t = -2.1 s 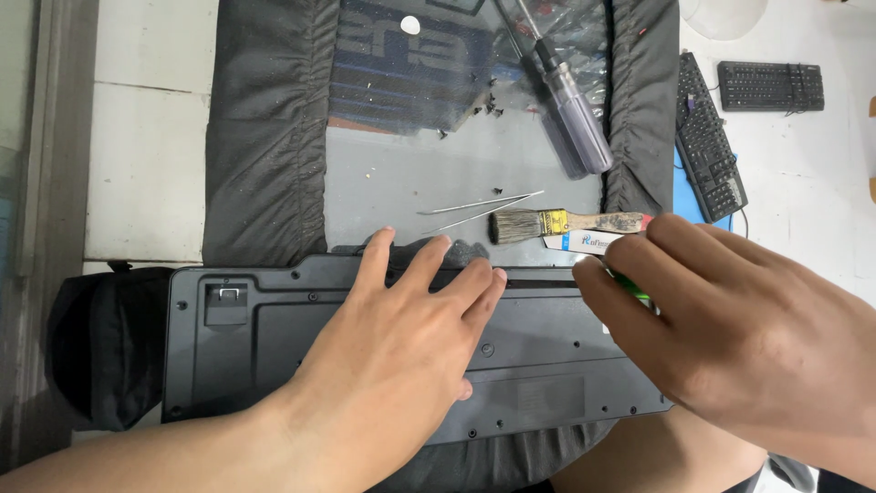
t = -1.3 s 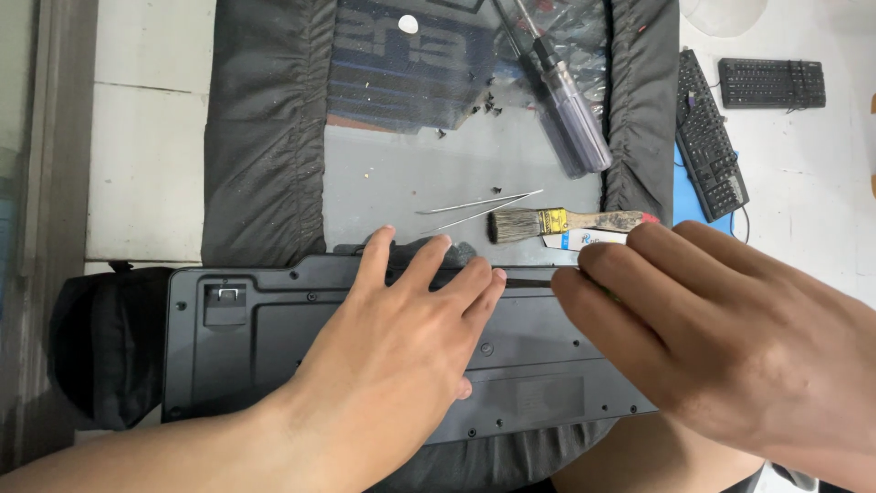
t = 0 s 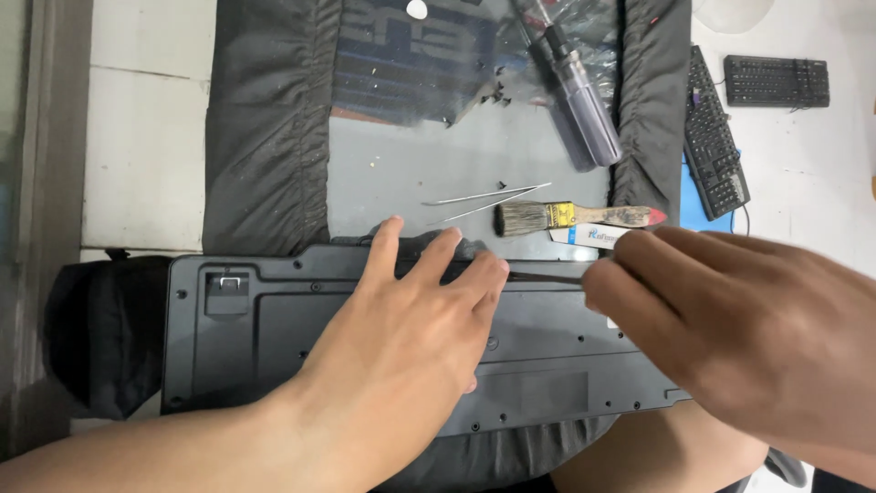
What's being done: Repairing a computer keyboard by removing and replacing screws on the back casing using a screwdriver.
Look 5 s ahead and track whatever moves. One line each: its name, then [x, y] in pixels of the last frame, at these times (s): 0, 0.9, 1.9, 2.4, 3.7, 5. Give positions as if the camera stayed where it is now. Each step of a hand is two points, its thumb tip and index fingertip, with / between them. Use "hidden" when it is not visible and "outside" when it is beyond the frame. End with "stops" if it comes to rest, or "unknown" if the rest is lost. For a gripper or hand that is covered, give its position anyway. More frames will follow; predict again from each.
green-handled screwdriver: [602, 282] [597, 274] [602, 271] [692, 51] [605, 80] [605, 80]
large clear-handled screwdriver: [569, 68] [569, 68] [569, 68] [569, 68] [736, 255] [665, 269]
black keyboard with stickers on its back casing: [431, 344] [409, 343] [406, 336] [429, 344] [455, 346] [441, 354]
left hand: [473, 381]/[476, 291] [444, 354]/[459, 330] [456, 355]/[461, 330] [447, 356]/[470, 311] [481, 375]/[497, 275] [484, 387]/[509, 262]
right hand: [625, 287]/[630, 310] [598, 277]/[636, 267] [593, 289]/[595, 258] [684, 43]/[692, 41] [771, 290]/[770, 220] [775, 257]/[699, 254]

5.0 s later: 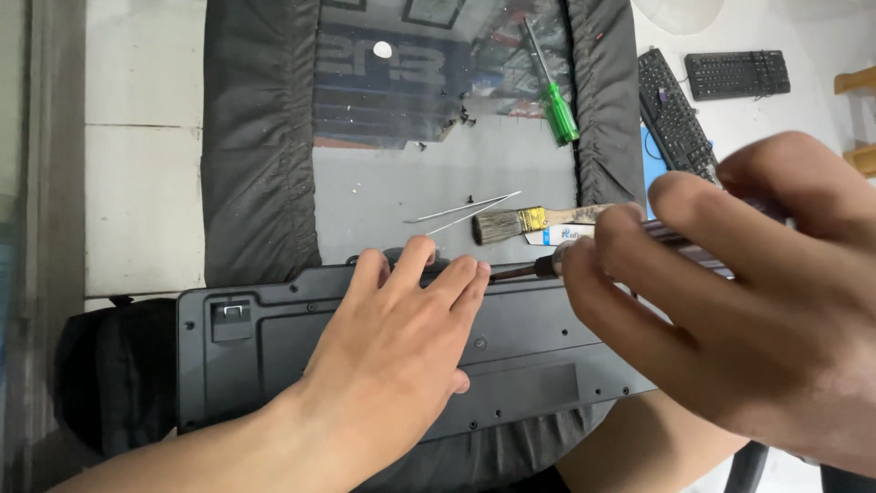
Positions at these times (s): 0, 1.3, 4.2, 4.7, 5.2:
large clear-handled screwdriver: [602, 252] [599, 261] hidden hidden [545, 246]
black keyboard with stickers on its back casing: [422, 355] [411, 355] [462, 391] [470, 403] [475, 425]
left hand: [466, 383]/[475, 263] [425, 363]/[455, 308] [251, 379]/[276, 379] [253, 396]/[278, 389] [243, 407]/[267, 404]
right hand: [682, 230]/[619, 233] [636, 292]/[613, 225] unknown

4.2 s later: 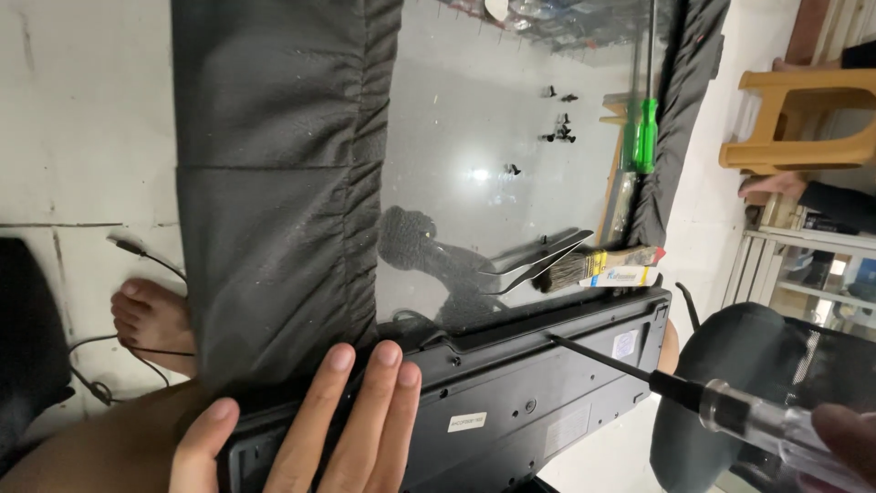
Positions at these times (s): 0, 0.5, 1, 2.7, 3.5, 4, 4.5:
large clear-handled screwdriver: hidden hidden [725, 414] hidden [699, 382] [685, 395] [639, 405]
black keyboard with stickers on its back casing: [465, 415] [462, 415] [451, 421] [484, 437] [495, 431] [510, 442] [498, 479]
left hand: [204, 414]/[230, 398] [201, 424]/[226, 399] [176, 425]/[201, 406] [398, 460]/[446, 384] outside/[447, 404] outside/[456, 403] outside/[456, 415]

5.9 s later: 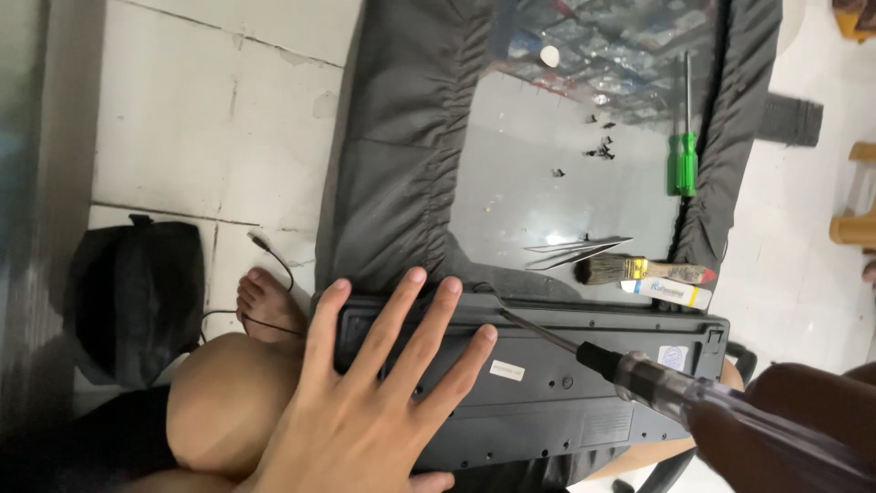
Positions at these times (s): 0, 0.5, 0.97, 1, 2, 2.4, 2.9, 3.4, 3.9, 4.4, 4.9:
large clear-handled screwdriver: hidden [639, 355] [633, 365] [633, 366] [629, 365] [613, 359] [633, 343] [644, 346] [636, 344] [636, 342] [628, 361]
black keyboard with stickers on its back casing: [517, 383] [510, 394] [507, 397] [508, 396] [512, 396] [517, 395] [517, 394] [511, 395] [510, 400] [510, 399] [511, 391]
left hand: [441, 476]/[492, 330] [441, 492]/[483, 343] [440, 492]/[481, 346] [439, 492]/[482, 347] [444, 486]/[485, 343] [449, 486]/[490, 344] [447, 486]/[490, 341] [444, 487]/[487, 342] [448, 489]/[485, 346] [445, 489]/[484, 346] [449, 485]/[485, 338]

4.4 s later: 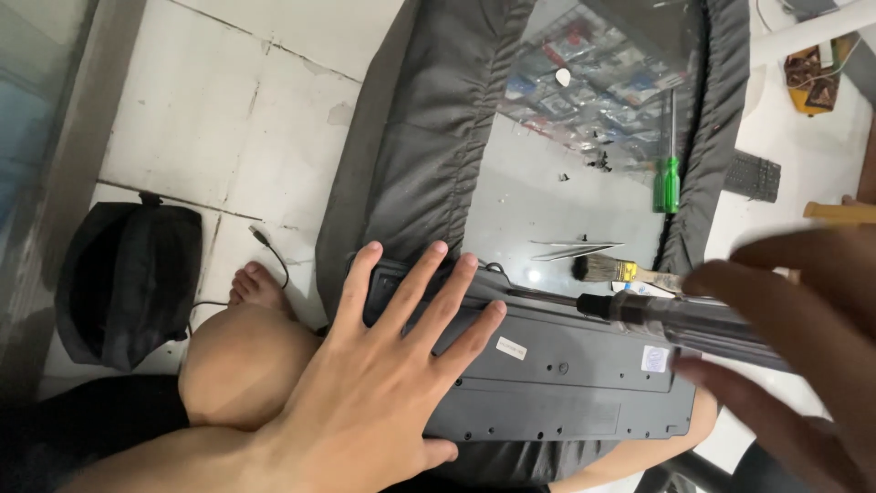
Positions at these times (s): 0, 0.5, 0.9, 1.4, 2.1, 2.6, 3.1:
large clear-handled screwdriver: [632, 312] [625, 328] [635, 319] [652, 323] [762, 361] [732, 357] [765, 351]
black keyboard with stickers on its back casing: [517, 363] [519, 356] [524, 356] [541, 361] [562, 369] stops
left hand: [448, 454]/[501, 307] [453, 449]/[502, 301] [458, 449]/[508, 301] [458, 445]/[528, 304] [539, 464]/[608, 340] [543, 443]/[589, 321] [544, 444]/[588, 320]
right hand: [693, 334]/[728, 321] [678, 401]/[704, 318] [690, 378]/[687, 301] [732, 365]/[713, 355] [819, 408]/[871, 399] [786, 405]/[784, 397] [838, 401]/[795, 394]

